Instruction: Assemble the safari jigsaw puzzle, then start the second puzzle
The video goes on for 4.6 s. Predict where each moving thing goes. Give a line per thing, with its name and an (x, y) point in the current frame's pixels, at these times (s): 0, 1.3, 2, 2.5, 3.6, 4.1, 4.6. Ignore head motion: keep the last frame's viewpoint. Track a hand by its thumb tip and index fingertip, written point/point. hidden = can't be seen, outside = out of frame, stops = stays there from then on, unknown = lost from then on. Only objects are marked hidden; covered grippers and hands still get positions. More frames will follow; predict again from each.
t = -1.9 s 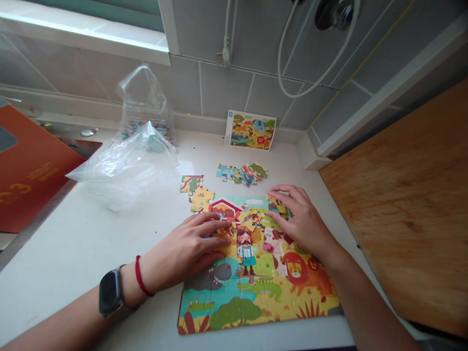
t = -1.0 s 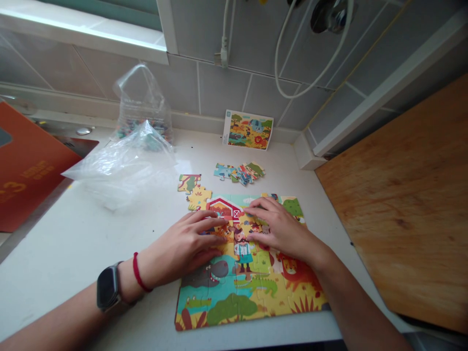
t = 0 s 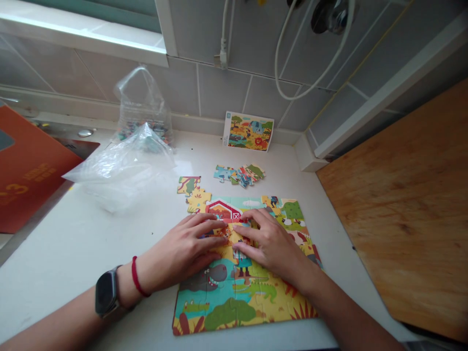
yellow puzzle piece with monkey body: (271, 205) (271, 219) (244, 257) stops
left hand: (216, 252)/(230, 244) (218, 252)/(229, 240) (219, 271)/(239, 262) (218, 277)/(234, 274) (219, 282)/(237, 273) (220, 282)/(240, 269) (207, 225)/(214, 221)
right hand: (235, 244)/(232, 232) (274, 213)/(267, 208) (247, 248)/(242, 247) (248, 247)/(243, 247) (246, 255)/(246, 252) (245, 247)/(255, 248) (306, 183)/(304, 195)

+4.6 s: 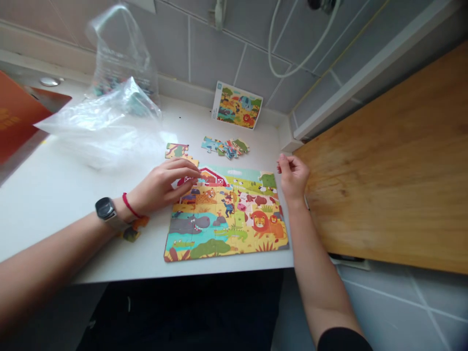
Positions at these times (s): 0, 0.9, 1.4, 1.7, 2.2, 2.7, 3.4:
left hand: (196, 182)/(203, 180) (175, 261)/(174, 231) (172, 264)/(170, 244) (173, 262)/(173, 235) (171, 260)/(176, 242) (162, 256)/(169, 246) (225, 199)/(226, 199)
right hand: (282, 155)/(280, 167) (283, 254)/(280, 242) (286, 256)/(283, 247) (288, 256)/(290, 263) (297, 250)/(289, 253) (295, 248)/(287, 251) (278, 211)/(276, 205)

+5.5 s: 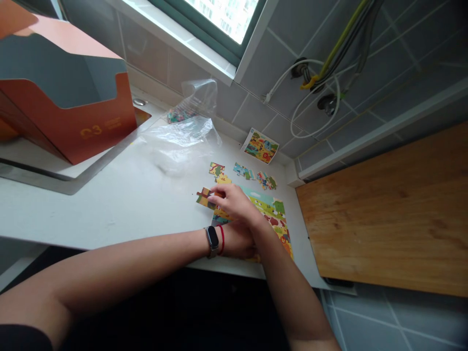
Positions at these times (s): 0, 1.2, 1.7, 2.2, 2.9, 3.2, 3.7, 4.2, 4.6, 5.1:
orange and yellow puzzle piece: (206, 198) (225, 204) (225, 203) (230, 200) (226, 205) (227, 207) (232, 206) stops
right hand: (208, 198)/(207, 198) (220, 203)/(224, 197) (222, 197)/(228, 190) (231, 188)/(228, 187) (220, 214)/(216, 199) (224, 209)/(219, 202) (282, 247)/(279, 241) (301, 274)/(295, 263) (300, 276)/(298, 265) (301, 276)/(298, 266)

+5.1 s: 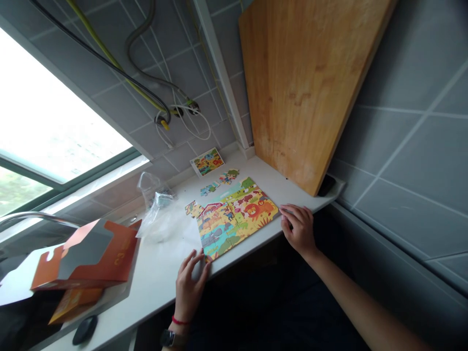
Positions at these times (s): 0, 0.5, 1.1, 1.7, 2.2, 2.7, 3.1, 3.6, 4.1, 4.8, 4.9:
yellow puzzle piece with small plant: (197, 212) (197, 212) (197, 212) (197, 212) (199, 202) stops
puzzle piece with green treetop: (233, 173) (233, 173) (233, 173) (233, 173) (233, 173) (235, 170) (202, 212) stops
left hand: (206, 265)/(204, 257) (205, 263)/(204, 253) (195, 221)/(192, 214) (196, 212)/(194, 207) (197, 205)/(194, 201) (194, 204)/(194, 201) (188, 204)/(192, 200) (191, 206)/(191, 202) (199, 214)/(194, 204) (199, 214)/(197, 207) (198, 212)/(197, 207)
right hand: (285, 216)/(278, 212) (284, 217)/(277, 211) (283, 219)/(277, 212) (282, 218)/(276, 213) (242, 181)/(240, 179) (230, 175)/(231, 169) (205, 216)/(201, 213) (201, 217)/(196, 216) (203, 214)/(199, 215) (201, 222)/(198, 216) (200, 217)/(197, 212)

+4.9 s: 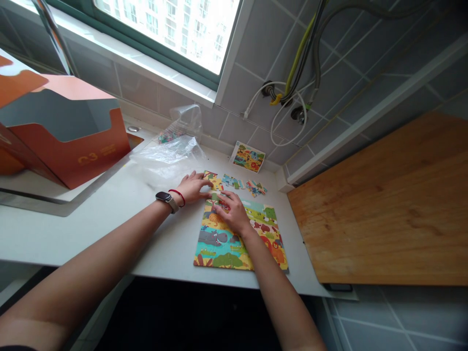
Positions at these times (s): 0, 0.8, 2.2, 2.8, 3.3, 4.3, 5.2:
corner puzzle piece with brown tree branches: (209, 176) (206, 178) (234, 193) (237, 191) (239, 191) stops
puzzle piece with green treetop: (214, 196) (213, 197) hidden hidden hidden (223, 199) (219, 197)
left hand: (210, 194)/(211, 187) (202, 181)/(206, 179) (231, 195)/(227, 189) (231, 198)/(232, 181) (228, 194)/(231, 183) (226, 186)/(227, 189) (230, 198)/(227, 197)
right hand: (216, 204)/(215, 196) (249, 188)/(242, 192) (235, 196)/(231, 192) (242, 193)/(246, 179) (244, 193)/(242, 186) (250, 190)/(247, 188) (245, 191)/(242, 186)

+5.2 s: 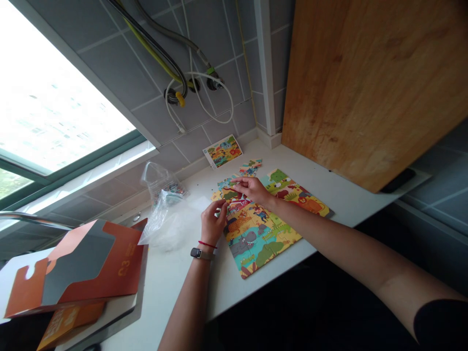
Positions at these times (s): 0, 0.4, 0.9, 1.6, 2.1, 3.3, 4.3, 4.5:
corner puzzle piece with brown tree branches: (230, 193) (230, 194) (229, 194) (229, 195) (239, 187) (279, 178) stops
left hand: (227, 204)/(227, 203) (228, 204)/(228, 205) (221, 202)/(224, 200) (224, 202)/(224, 202) (235, 208)/(236, 211) (239, 212)/(241, 211) stops
right hand: (231, 187)/(230, 184) (231, 188)/(230, 184) (229, 191)/(231, 188) (228, 194)/(233, 189) (237, 178)/(239, 176) (289, 186)/(284, 179) (289, 182)/(281, 178) (295, 169)/(290, 170)

